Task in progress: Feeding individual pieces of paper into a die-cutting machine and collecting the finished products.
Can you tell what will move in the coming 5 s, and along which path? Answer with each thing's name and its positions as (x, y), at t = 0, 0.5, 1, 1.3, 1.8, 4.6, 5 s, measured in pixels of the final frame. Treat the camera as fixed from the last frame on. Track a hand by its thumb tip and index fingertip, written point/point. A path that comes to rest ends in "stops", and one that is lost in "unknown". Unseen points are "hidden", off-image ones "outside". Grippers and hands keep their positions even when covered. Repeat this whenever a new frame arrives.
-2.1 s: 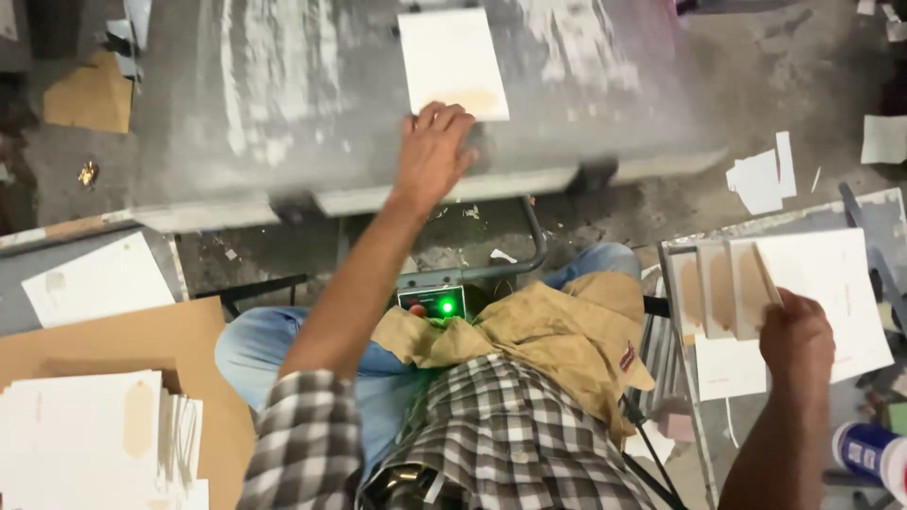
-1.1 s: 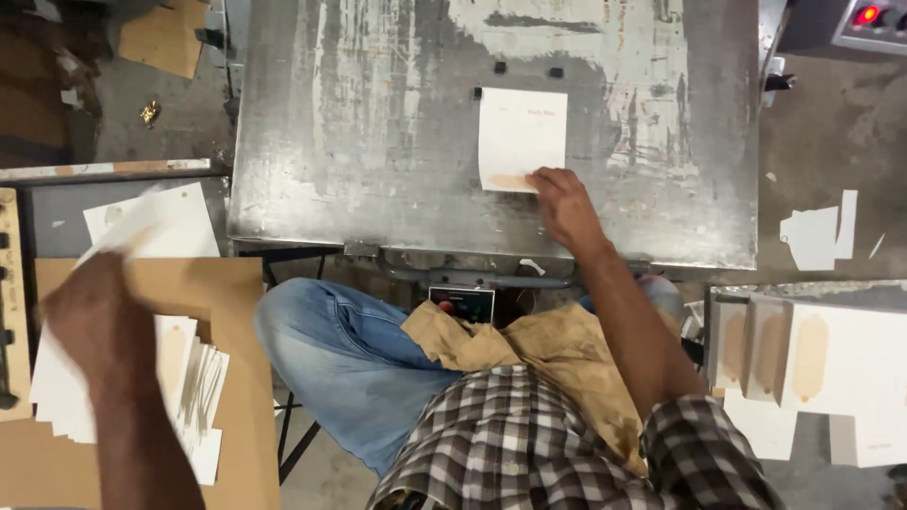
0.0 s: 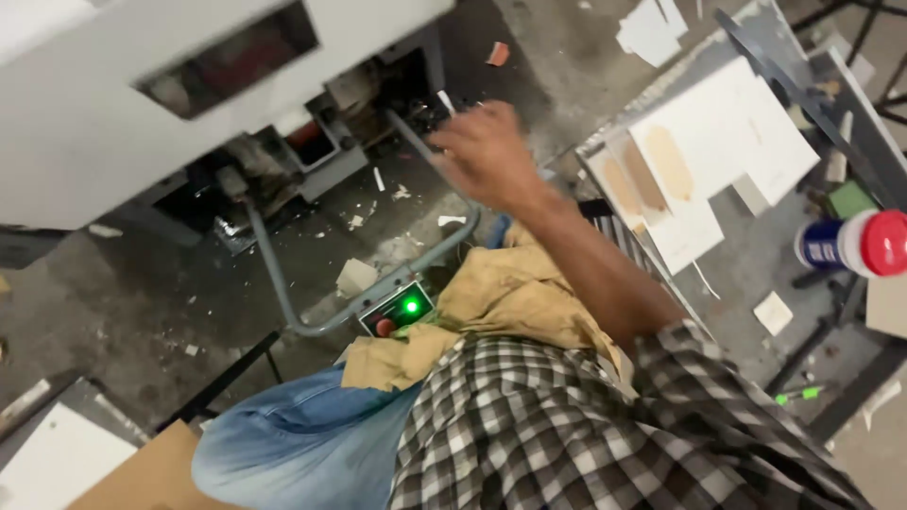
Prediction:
white printed sheet with tan patch: hidden hidden hidden hidden (309, 134) hidden outside
white printed sheet with tan patch: (701, 130) (708, 129) (696, 131) (709, 142) (725, 119) hidden hidden
white printed sheet with tan patch: hidden hidden hidden hidden hidden (695, 125) (714, 140)
right hand: (440, 163)/(438, 140) (645, 195)/(677, 161) (664, 187)/(678, 158) (695, 180)/(687, 170) (720, 164)/(716, 151) (666, 180)/(670, 157) (700, 174)/(690, 168)

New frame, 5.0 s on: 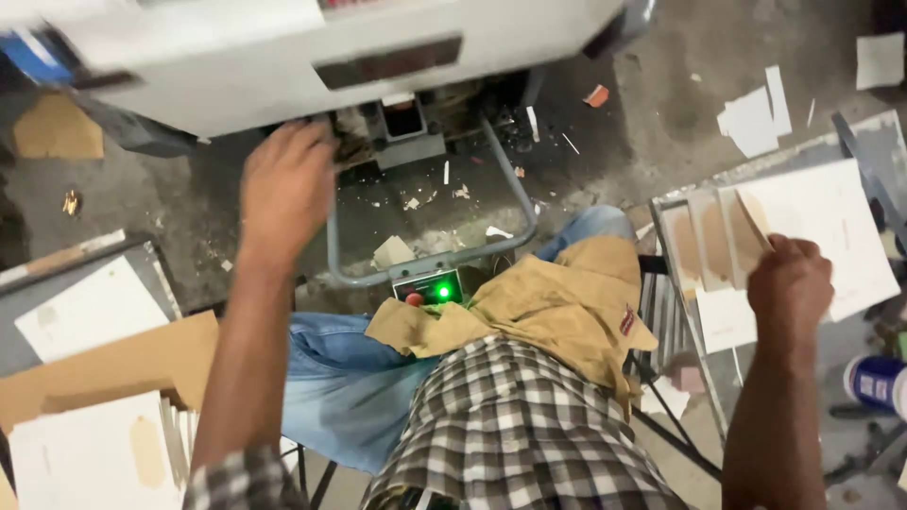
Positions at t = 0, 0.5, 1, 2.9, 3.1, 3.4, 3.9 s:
white printed sheet with tan patch: hidden (410, 100) (225, 211) hidden hidden (89, 455) (89, 455)
white printed sheet with tan patch: (802, 227) (786, 171) (428, 123) hidden hidden hidden (400, 50)
white printed sheet with tan patch: hidden hidden (769, 224) (819, 200) (814, 201) (798, 214) (814, 224)
left hand: (328, 169)/(332, 145) (422, 161)/(424, 148) (249, 274)/(263, 250) unknown
right hand: (777, 255)/(768, 247) (782, 227)/(771, 217) (468, 172)/(454, 161) (734, 250)/(763, 223) (735, 249)/(761, 225) (761, 257)/(756, 245) (811, 263)/(809, 245)

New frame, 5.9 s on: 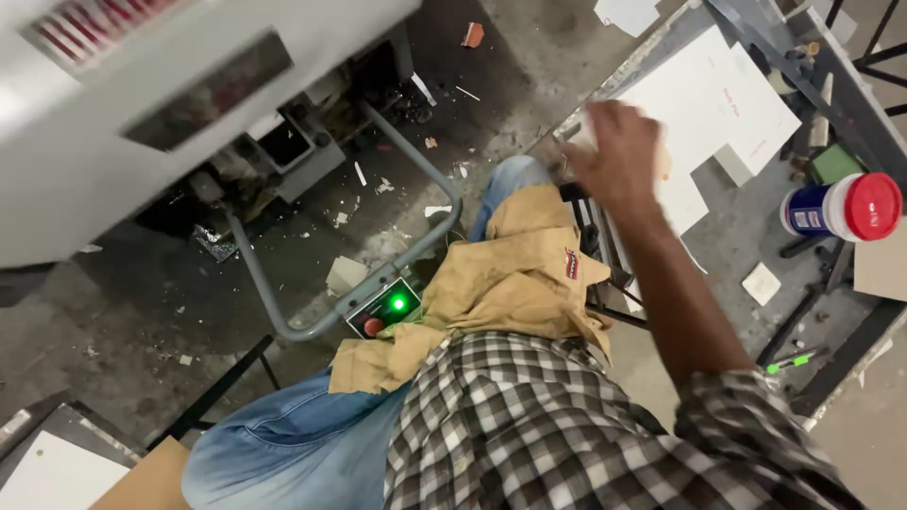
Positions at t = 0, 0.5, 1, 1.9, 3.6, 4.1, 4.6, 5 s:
white printed sheet with tan patch: hidden hidden hidden (244, 145) hidden hidden hidden outside
white printed sheet with tan patch: (683, 88) (676, 92) (679, 97) (633, 66) hidden hidden hidden hidden
white printed sheet with tan patch: hidden hidden hidden hidden (682, 92) (674, 89) (679, 100) (688, 123)
right hand: (561, 151)/(583, 107) (631, 169)/(650, 130) (639, 166)/(650, 131) (661, 128)/(653, 114) (553, 143)/(567, 103) (628, 161)/(649, 124) (638, 181)/(642, 152) (694, 155)/(678, 144)

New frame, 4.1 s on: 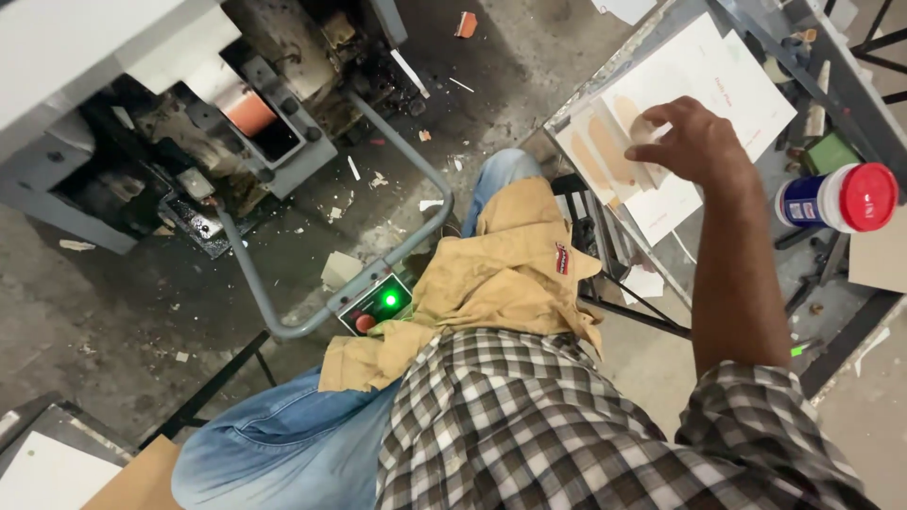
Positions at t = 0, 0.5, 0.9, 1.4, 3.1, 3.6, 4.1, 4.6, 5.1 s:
white printed sheet with tan patch: hidden hidden hidden (251, 132) hidden hidden hidden outside outside
white printed sheet with tan patch: (675, 81) (680, 92) (689, 116) (633, 51) hidden hidden hidden hidden (248, 135)
white printed sheet with tan patch: hidden hidden hidden hidden (683, 72) (672, 79) (675, 94) (691, 110) (613, 56)
right hand: (628, 154)/(650, 117) (638, 175)/(642, 146) (695, 149)/(679, 137) (652, 117)/(645, 102) (575, 133)/(610, 81) (628, 156)/(647, 115) (637, 158)/(649, 124) (684, 143)/(676, 131) (634, 135)/(620, 125)

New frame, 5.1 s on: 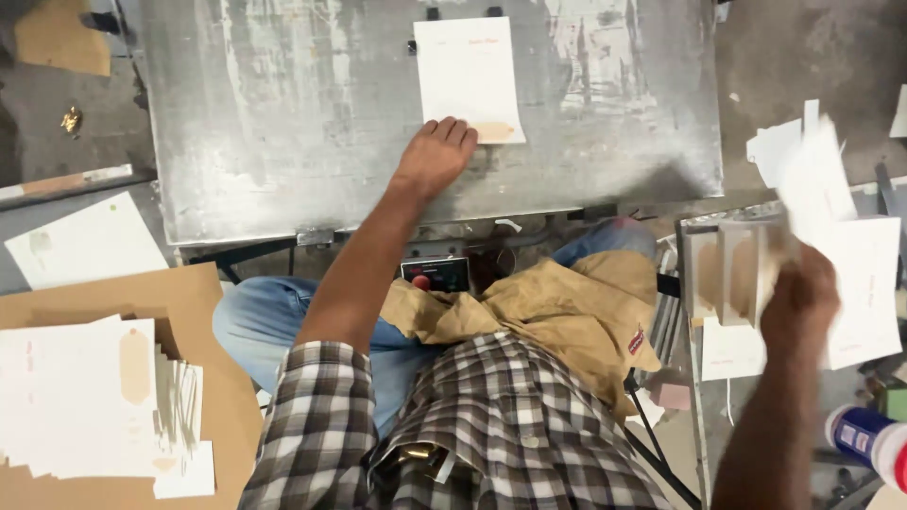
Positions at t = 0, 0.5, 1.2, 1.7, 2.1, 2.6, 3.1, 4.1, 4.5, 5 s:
white printed sheet with tan patch: (469, 81) (451, 83) (475, 53) outside outside (86, 422) stops
white printed sheet with tan patch: (813, 191) (481, 105) (753, 124) (638, 106) (584, 119) (572, 138) (541, 130) (459, 108) (459, 128) (451, 114)
left hand: (457, 148)/(466, 133) (347, 222)/(357, 206) (420, 65)/(419, 65) outside outside (190, 357)/(165, 343) (267, 301)/(257, 286) (260, 310)/(252, 294) (269, 327)/(257, 314) (279, 340)/(274, 332)
right hand: (786, 265)/(777, 250) (512, 152)/(499, 136) (778, 203)/(767, 189) (717, 181)/(712, 167) (664, 167)/(643, 159) (659, 163)/(632, 151) (779, 110)/(770, 88) (486, 159)/(474, 148) (474, 183)/(475, 145) (449, 111)/(460, 75)

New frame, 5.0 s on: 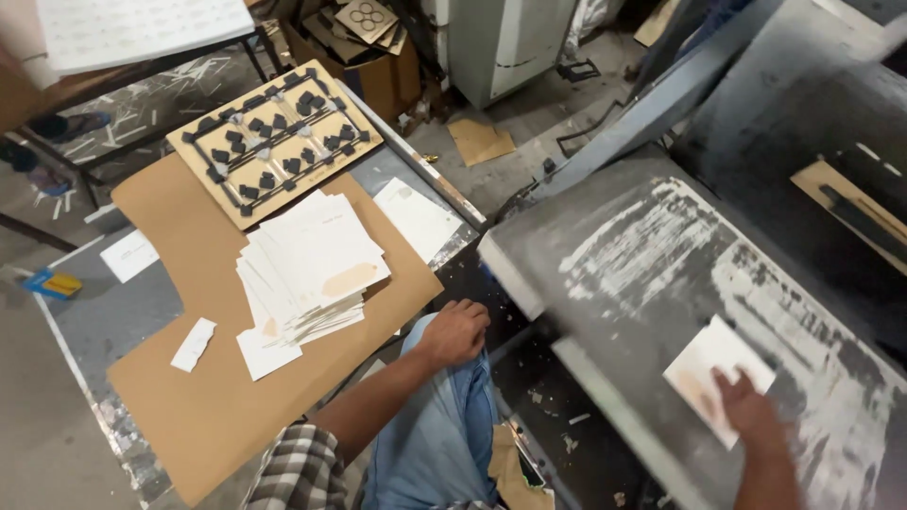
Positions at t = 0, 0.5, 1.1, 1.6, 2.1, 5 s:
white printed sheet with tan patch: (717, 377) hidden hidden hidden (773, 403) hidden
left hand: (481, 337)/(484, 330) (510, 314)/(515, 307) (475, 308)/(479, 309) (556, 350)/(567, 342) (711, 436)/(741, 406) (448, 263)/(455, 253)
right hand: (716, 374)/(743, 367) outside outside outside outside outside

